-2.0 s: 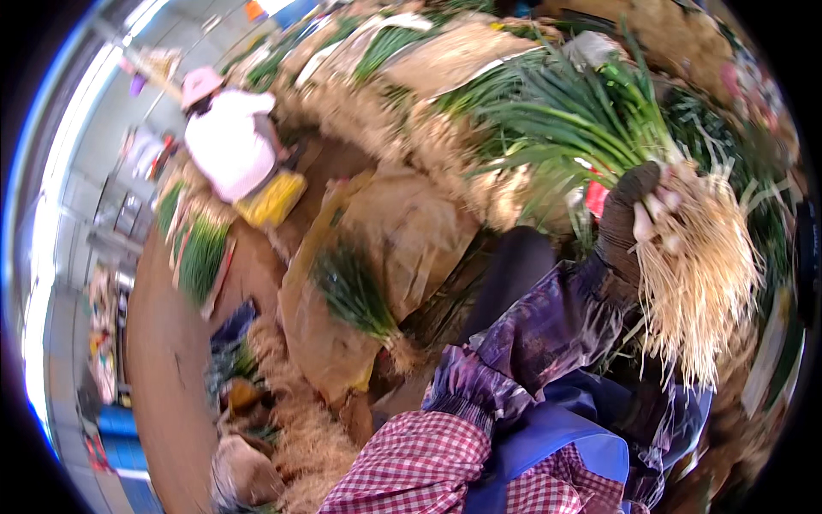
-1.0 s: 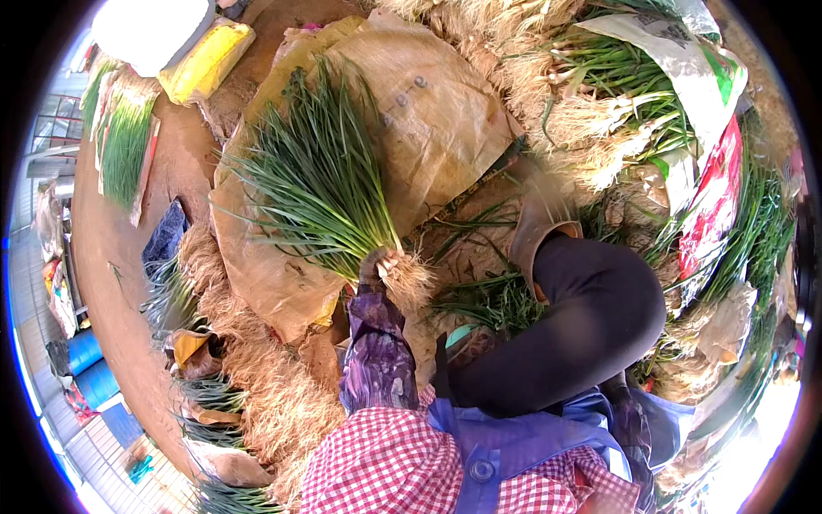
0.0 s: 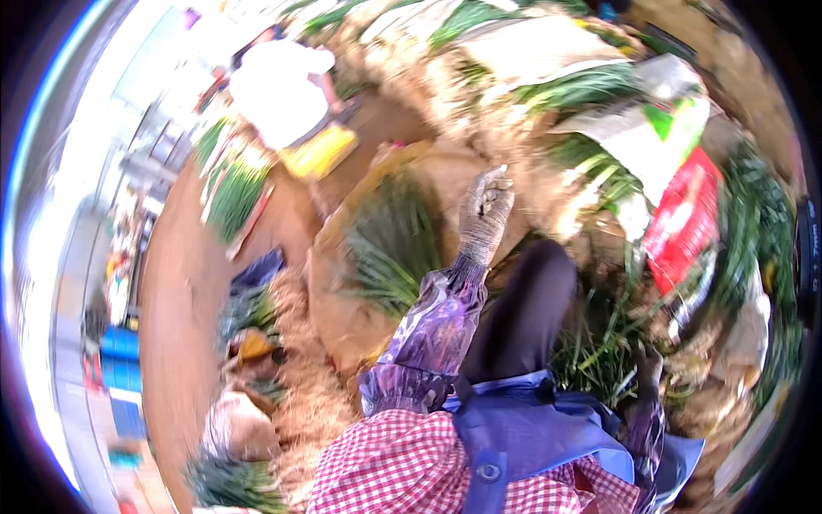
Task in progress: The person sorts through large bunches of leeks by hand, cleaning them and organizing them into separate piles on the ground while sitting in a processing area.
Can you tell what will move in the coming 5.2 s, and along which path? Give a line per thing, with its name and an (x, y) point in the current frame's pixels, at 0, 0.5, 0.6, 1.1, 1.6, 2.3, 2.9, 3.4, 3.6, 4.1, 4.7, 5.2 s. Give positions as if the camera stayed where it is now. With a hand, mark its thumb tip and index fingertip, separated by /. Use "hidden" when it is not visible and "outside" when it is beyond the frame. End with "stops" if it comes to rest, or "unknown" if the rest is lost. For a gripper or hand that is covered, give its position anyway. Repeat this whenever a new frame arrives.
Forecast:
handful of uncleaned leeks: (742, 231) (742, 231) (742, 231) (725, 273) (714, 252) (719, 282) stops
small bunch of leeks: hidden hidden hidden hidden hidden (697, 261) (660, 226) (657, 261) (661, 270) (682, 259) (650, 208) (640, 257)
left hand: (507, 203)/(499, 181) (640, 363)/(645, 346) (632, 363)/(638, 347) (631, 352)/(635, 345) (628, 350)/(629, 346) (629, 315)/(631, 302) (648, 283)/(650, 291) (634, 299)/(634, 305) (629, 301)/(630, 306) (622, 321)/(621, 326) (632, 283)/(633, 291) (631, 320)/(633, 323)
right hand: (634, 344)/(634, 347) (631, 359)/(660, 329) (649, 352)/(674, 330) (699, 334)/(718, 334) (705, 317)/(707, 312) (670, 310)/(676, 316) (658, 332)/(674, 312) (638, 321)/(643, 319) (633, 312)/(637, 309) (651, 302)/(657, 306) (619, 368)/(627, 353) (655, 321)/(659, 329)

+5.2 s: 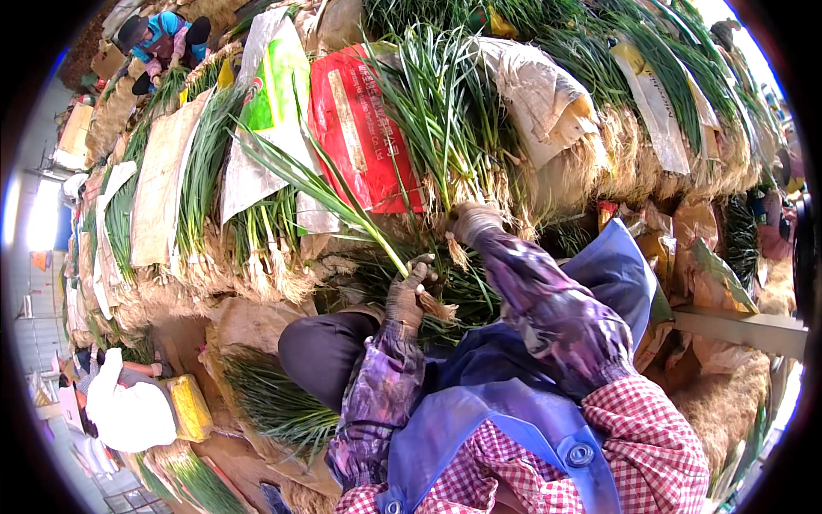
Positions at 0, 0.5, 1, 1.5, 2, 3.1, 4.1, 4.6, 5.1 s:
small bunch of leeks: (362, 221) (389, 233) (347, 234) (392, 208) (393, 220) (324, 228) (313, 227) (337, 206) (352, 219)
left hand: (420, 265)/(428, 259) (417, 273)/(436, 277) (380, 277)/(391, 274) (434, 248)/(429, 248) (432, 266)/(418, 260) (368, 274)/(378, 272) (370, 264)/(366, 259) (398, 234)/(392, 230) (400, 261)/(407, 263)
right hand: (445, 222)/(459, 217) (438, 231)/(435, 236) (457, 251)/(463, 248) (436, 255)/(442, 244) (436, 263)/(447, 253) (435, 254)/(448, 247) (455, 285)/(457, 274) (419, 218)/(423, 215) (427, 270)/(432, 257)

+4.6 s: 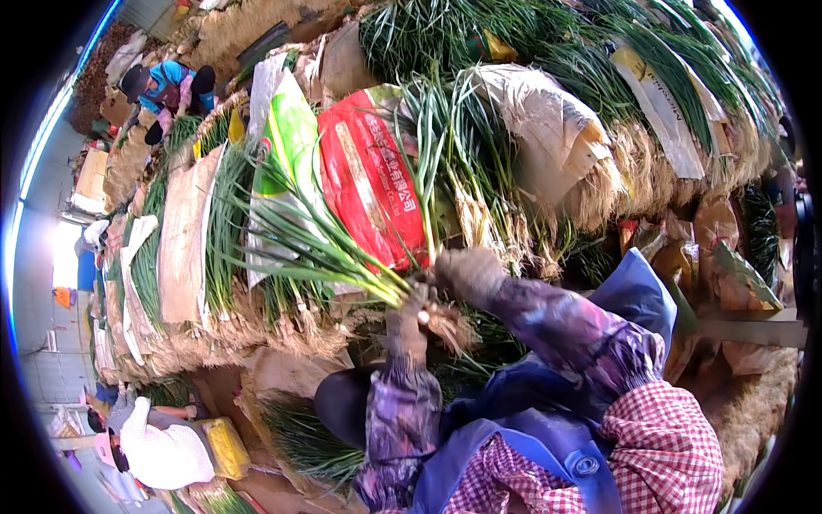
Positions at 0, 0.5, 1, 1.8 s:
small bunch of leeks: (360, 267) (375, 281) (351, 288) (377, 298)
left hand: (422, 291)/(416, 286) (426, 319)/(433, 319) (425, 324)/(419, 308) (431, 332)/(426, 326)
right hand: (441, 272)/(446, 268) (453, 320)/(457, 307) (454, 209)/(471, 207) (478, 289)/(480, 282)

